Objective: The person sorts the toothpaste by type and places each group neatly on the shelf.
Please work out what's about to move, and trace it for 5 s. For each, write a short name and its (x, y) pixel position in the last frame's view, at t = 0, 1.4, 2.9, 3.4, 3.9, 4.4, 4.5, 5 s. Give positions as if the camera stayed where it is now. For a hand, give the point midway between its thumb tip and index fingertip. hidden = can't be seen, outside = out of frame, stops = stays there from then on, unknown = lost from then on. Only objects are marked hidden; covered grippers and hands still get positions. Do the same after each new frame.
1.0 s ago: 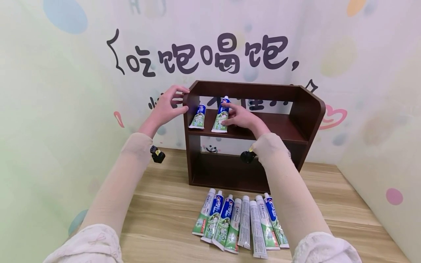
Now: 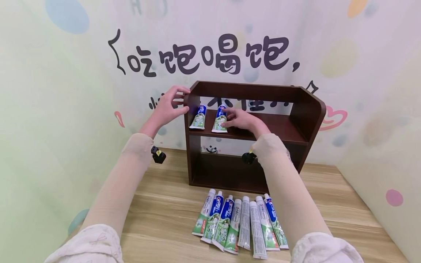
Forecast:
right hand: (221, 117) (221, 118) (220, 107) (227, 97) (235, 94) (243, 103) (244, 106) (254, 124)

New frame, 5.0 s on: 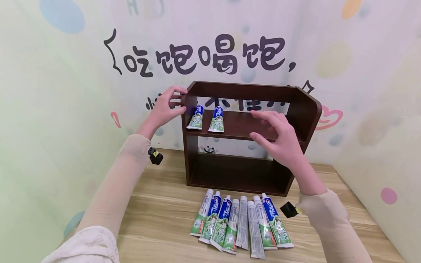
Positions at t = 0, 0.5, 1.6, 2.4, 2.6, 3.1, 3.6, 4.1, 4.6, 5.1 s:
right hand: (251, 124) (256, 145) (263, 177) (267, 193) (267, 196) (269, 201) (271, 207) (270, 212) stops

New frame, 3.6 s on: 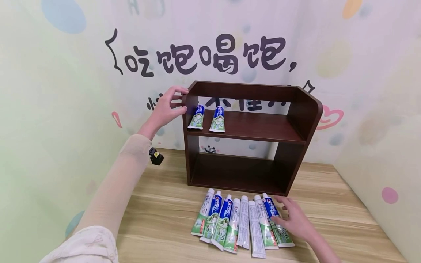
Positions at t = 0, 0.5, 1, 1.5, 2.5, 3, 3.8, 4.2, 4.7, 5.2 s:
blue and green toothpaste tube: (276, 220) (276, 220) (276, 220) (276, 220) (276, 220) (276, 219) (274, 206) (272, 200) (268, 192) (265, 174)
right hand: (271, 207) (271, 211) (269, 212) (270, 212) (271, 210) (271, 210) (270, 195) (268, 189) (265, 181) (264, 165)

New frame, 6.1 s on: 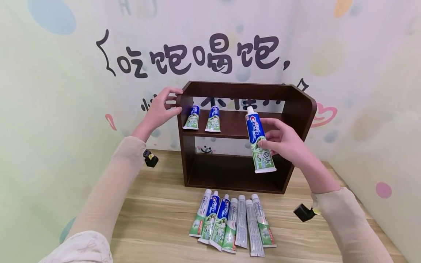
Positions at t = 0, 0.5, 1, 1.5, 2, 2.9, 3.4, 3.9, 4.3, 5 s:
blue and green toothpaste tube: (259, 141) (254, 121) (250, 106) (247, 95) (247, 93) (242, 110) (243, 112) (242, 114) (241, 116) (241, 119)
right hand: (258, 131) (254, 111) (252, 97) (249, 89) (250, 88) (245, 103) (244, 104) (241, 109) (240, 111) (239, 115)

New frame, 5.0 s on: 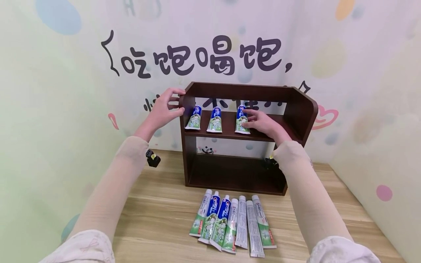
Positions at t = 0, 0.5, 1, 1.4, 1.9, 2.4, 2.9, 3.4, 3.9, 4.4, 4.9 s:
right hand: (241, 116) (242, 118) (241, 119) (241, 120) (240, 121) (240, 120) (240, 120) (240, 112) (241, 107) (244, 110) (254, 121)

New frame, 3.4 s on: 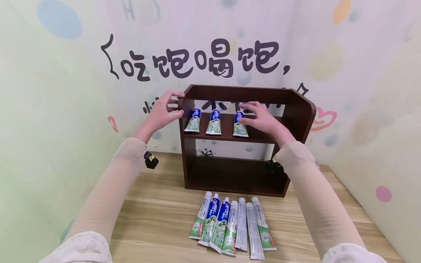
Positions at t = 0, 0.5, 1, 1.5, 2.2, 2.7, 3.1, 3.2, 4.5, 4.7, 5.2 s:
right hand: (238, 114) (240, 109) (243, 112) (253, 123) (252, 145) (241, 159) (233, 169) (231, 173) (218, 207) (220, 210) (221, 214)

